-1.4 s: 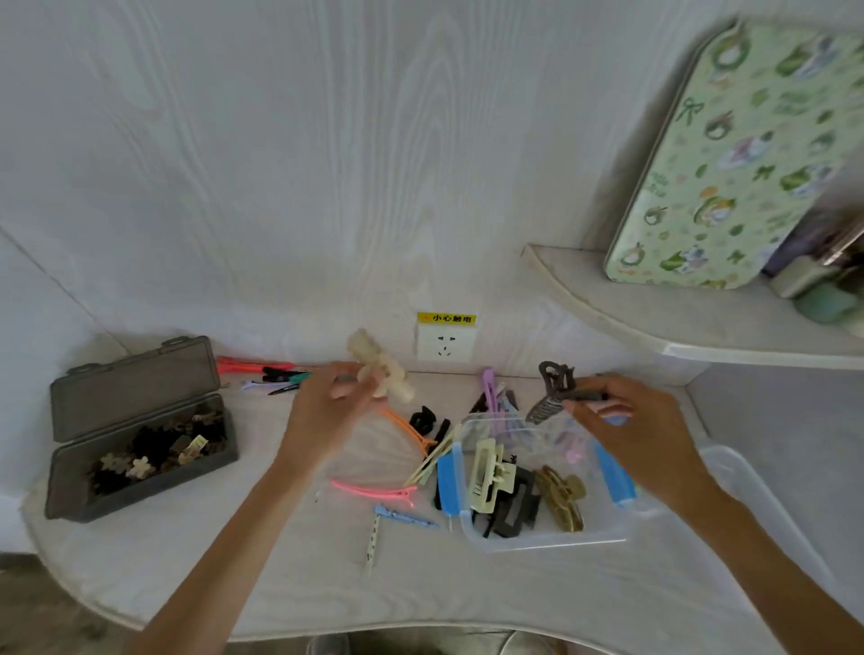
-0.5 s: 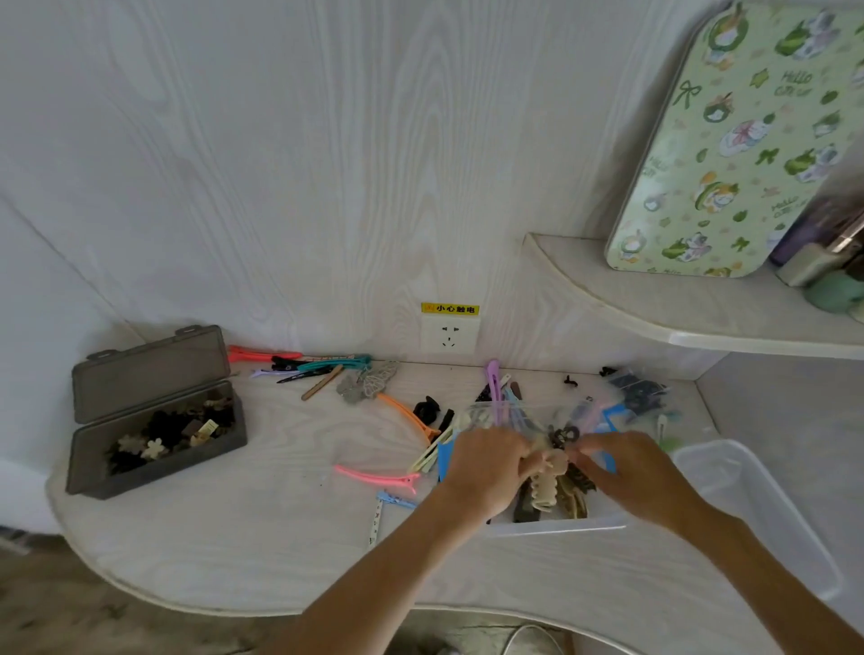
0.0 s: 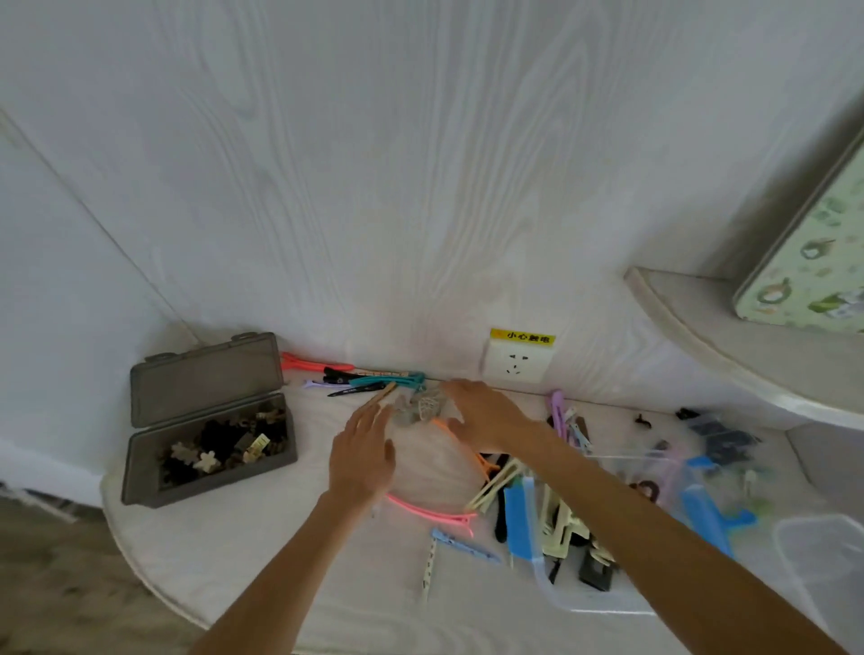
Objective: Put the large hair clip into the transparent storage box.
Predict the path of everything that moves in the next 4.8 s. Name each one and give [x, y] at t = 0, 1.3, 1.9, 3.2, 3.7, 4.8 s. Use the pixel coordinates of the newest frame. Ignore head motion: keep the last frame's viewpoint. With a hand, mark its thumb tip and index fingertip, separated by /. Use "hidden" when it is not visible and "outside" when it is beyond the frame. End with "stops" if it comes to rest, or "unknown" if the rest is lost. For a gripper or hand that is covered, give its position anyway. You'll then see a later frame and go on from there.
silver wire claw clip: [419, 405] [583, 553] [569, 549] stops
large black claw clip: [718, 436] [718, 436] [718, 436] [718, 436] [732, 440] [745, 464]
clear box with blue latches: [614, 533] [588, 531] [596, 530] stops
clear lid with blue handle: [722, 486] [722, 486] [717, 494] outside [803, 558] [792, 515]
left hand: [388, 437]/[391, 396] [553, 510]/[521, 464] [533, 522]/[510, 453] [733, 528]/[746, 528] [713, 444]/[708, 426] [587, 423]/[588, 410]
right hand: [447, 414]/[439, 379] [609, 570]/[588, 500] [725, 486]/[734, 445] [855, 601]/[825, 530] [794, 501]/[785, 467] [698, 479]/[709, 455]

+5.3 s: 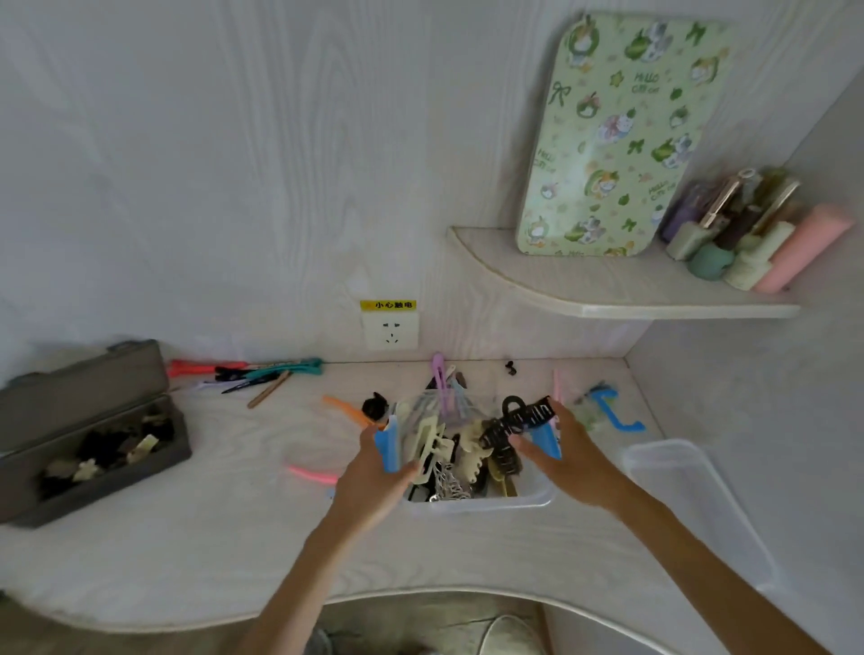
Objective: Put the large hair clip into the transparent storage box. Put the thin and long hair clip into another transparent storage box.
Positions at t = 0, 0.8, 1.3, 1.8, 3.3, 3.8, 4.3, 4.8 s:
large black claw clip: [518, 419] [384, 352] stops
clear box with blue latches: [470, 452] [290, 381] [288, 374] [368, 391] stops
clear box with white-rimmed hinged lid: [699, 513] [699, 513] [699, 513] [699, 513] [699, 513] [699, 513] [699, 513] [647, 479]
long orange hair clip: [347, 409] [347, 409] [382, 425] [442, 450] [434, 451] stops
left hand: [419, 462]/[381, 422] [224, 422]/[201, 387] [223, 408]/[199, 374] [310, 403]/[284, 367] [24, 485]/[15, 474] [86, 444]/[90, 422] [499, 429]/[516, 421] [604, 448]/[588, 410]
right hand: [508, 437]/[544, 396] [393, 392]/[391, 373] [408, 432]/[365, 413] [465, 436]/[442, 432] [191, 456]/[156, 422] [243, 440]/[221, 433] [580, 484]/[574, 455] [629, 498]/[635, 464]

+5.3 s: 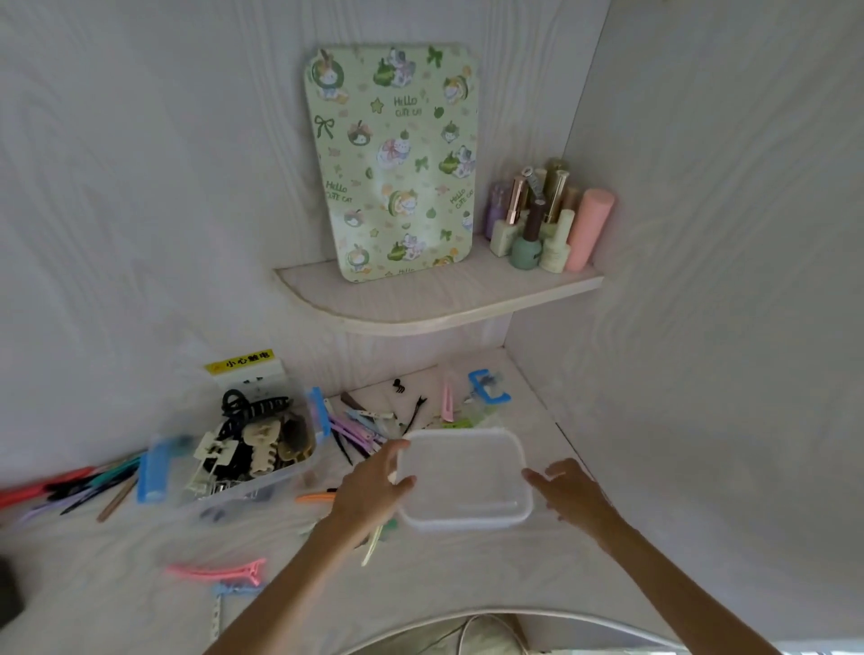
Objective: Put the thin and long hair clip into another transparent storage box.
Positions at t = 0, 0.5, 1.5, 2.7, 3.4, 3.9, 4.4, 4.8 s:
clear box with white-rimmed hinged lid: [463, 477] [464, 486] [460, 491] [451, 473] [487, 475] [487, 477] [470, 484] [470, 484]
long pale yellow hair clip: [373, 543] [373, 543] [373, 543] [373, 543] hidden hidden [381, 542] [357, 469]
long black duckbill clip: [334, 532] [334, 532] [334, 532] [334, 532] [334, 532] [334, 532] [318, 526] [297, 528]
left hand: [418, 478]/[410, 442] [429, 512]/[437, 460] [436, 507]/[436, 475] [412, 447]/[396, 435] [451, 503]/[426, 437] [449, 469]/[422, 425] [312, 530]/[312, 510] [290, 539]/[289, 515]
right hand: [522, 470]/[540, 478] [478, 521]/[469, 544] [482, 519]/[474, 554] [505, 466]/[500, 465] [489, 467]/[533, 392] [469, 432]/[484, 409] [357, 499]/[381, 475] [363, 466]/[371, 469]

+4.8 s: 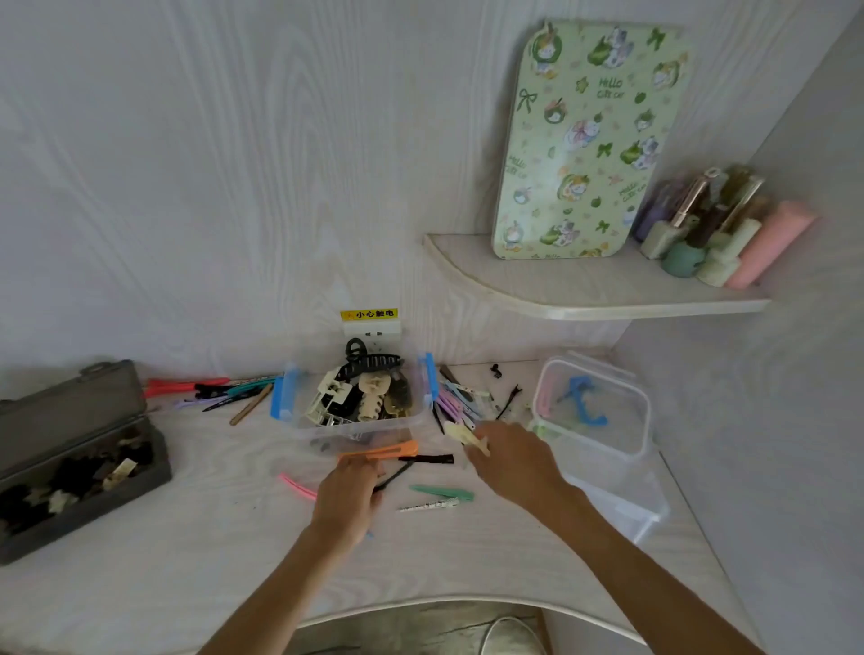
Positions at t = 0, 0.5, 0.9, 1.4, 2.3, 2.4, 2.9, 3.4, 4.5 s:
long pink hair clip: [298, 486] [298, 486] [298, 486] [298, 486] [377, 473] [397, 463] [577, 447] [495, 432] [506, 378]
long orange hair clip: [381, 451] [381, 451] [381, 451] [381, 451] [381, 451] [381, 451] [381, 451] [381, 451] [393, 491]
long pale yellow hair clip: [466, 436] [576, 482] [576, 482] [576, 482] hidden hidden hidden hidden hidden
long black duckbill clip: [393, 477] [517, 443] [566, 469] [566, 469] [566, 469] hidden hidden hidden hidden
flat black hair clip: [428, 459] [428, 459] [428, 459] [428, 459] [468, 428] [530, 406] [576, 472] stops
left hand: [383, 485]/[384, 464] [503, 456]/[507, 443] [510, 464]/[516, 448] [330, 571]/[337, 477] [370, 481]/[381, 455] [392, 474]/[400, 453] [547, 448]/[561, 429] [372, 487]/[392, 467] [381, 497]/[381, 483]
right hand: [469, 436]/[474, 441] [593, 484]/[573, 464] [618, 474]/[605, 451] [431, 502]/[425, 441] [478, 431]/[463, 425] [531, 416]/[520, 407] [612, 455]/[597, 442] [522, 419]/[515, 399] [512, 403]/[507, 394]

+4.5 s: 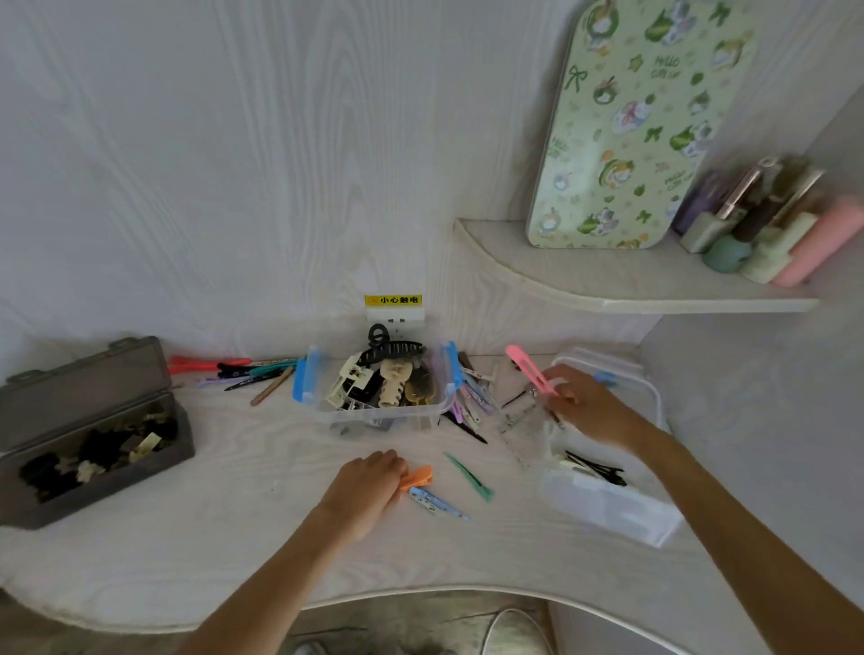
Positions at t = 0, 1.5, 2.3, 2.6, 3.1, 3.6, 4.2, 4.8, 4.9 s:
long pink hair clip: [532, 370] [620, 487] stops
long orange hair clip: [414, 478] [595, 504] stops
thin green hair clip: [470, 477] hidden [472, 424] [475, 409] [654, 401] hidden hidden hidden hidden
thin blue hair clip: [436, 501] [432, 454] [452, 425] [433, 433] [490, 434] hidden hidden hidden hidden
thin black hair clip: [464, 428] [464, 428] [464, 428] [464, 428] [464, 428] [464, 428] [440, 461] [446, 473] [449, 472]
thin lilac hair clip: hidden hidden hidden hidden hidden hidden [452, 409] [478, 419] [488, 414]
left hand: [400, 484]/[400, 470] [515, 454]/[517, 447] [419, 471]/[439, 441] [418, 453]/[428, 435] [478, 452]/[488, 436] [564, 480]/[571, 470] [425, 471]/[424, 468] [452, 476]/[447, 461] [449, 471]/[445, 463]
right hand: [537, 396]/[532, 387] [605, 443]/[604, 420] [490, 441]/[483, 415] [490, 426]/[489, 419] [619, 432]/[621, 421] [643, 498]/[633, 481] [448, 425]/[462, 392] [486, 425]/[476, 428] [498, 425]/[486, 427]

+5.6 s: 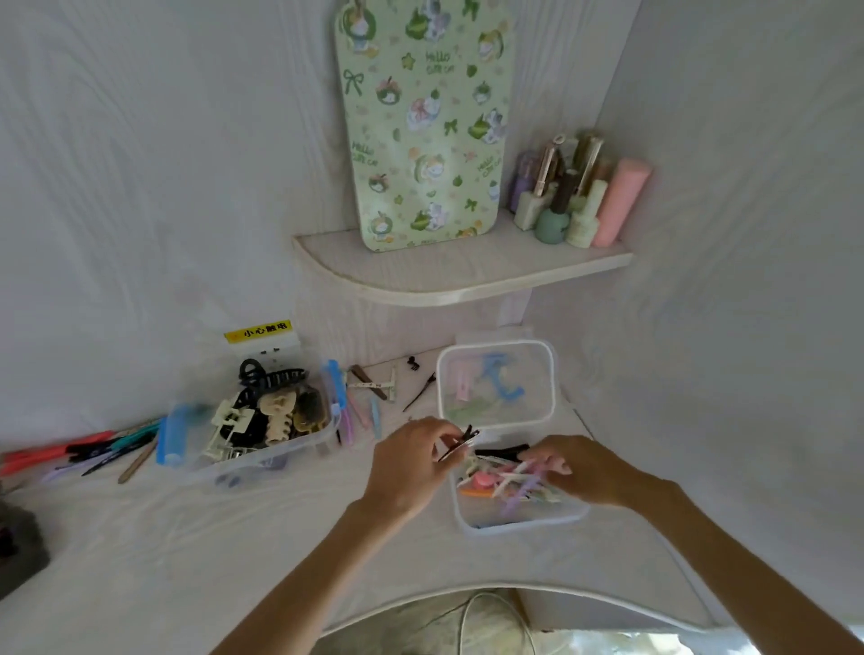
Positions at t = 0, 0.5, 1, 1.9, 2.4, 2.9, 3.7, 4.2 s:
clear box with blue latches: [254, 424] [254, 422] [160, 463] [108, 483] stops
long purple hair clip: [348, 419] [342, 410] [336, 402] [306, 506] [313, 504] [319, 492] [504, 477] [526, 477]
thin black hair clip: [459, 443] [492, 500] hidden hidden hidden hidden hidden hidden
thin lilac hair clip: [524, 488] [516, 507] hidden hidden hidden hidden hidden hidden
thin pale pink hair clip: hidden hidden hidden [335, 458] [343, 465] [386, 427] [536, 492] hidden
small metal clip with blue tip: hidden hidden hidden hidden hidden [365, 504] [365, 504] [332, 460]
left hand: [471, 442]/[465, 433] [372, 419]/[355, 406] [252, 443]/[236, 452] [305, 468]/[303, 435] [306, 510]/[303, 493] [307, 501]/[304, 487] [499, 457]/[488, 434] [335, 466]/[329, 474]
right hand: [541, 475]/[520, 458] [475, 437]/[449, 434] [348, 427]/[344, 416] [346, 481]/[330, 423] [356, 467]/[356, 449] [414, 425]/[399, 417] [564, 447]/[543, 440] [368, 403]/[410, 398]

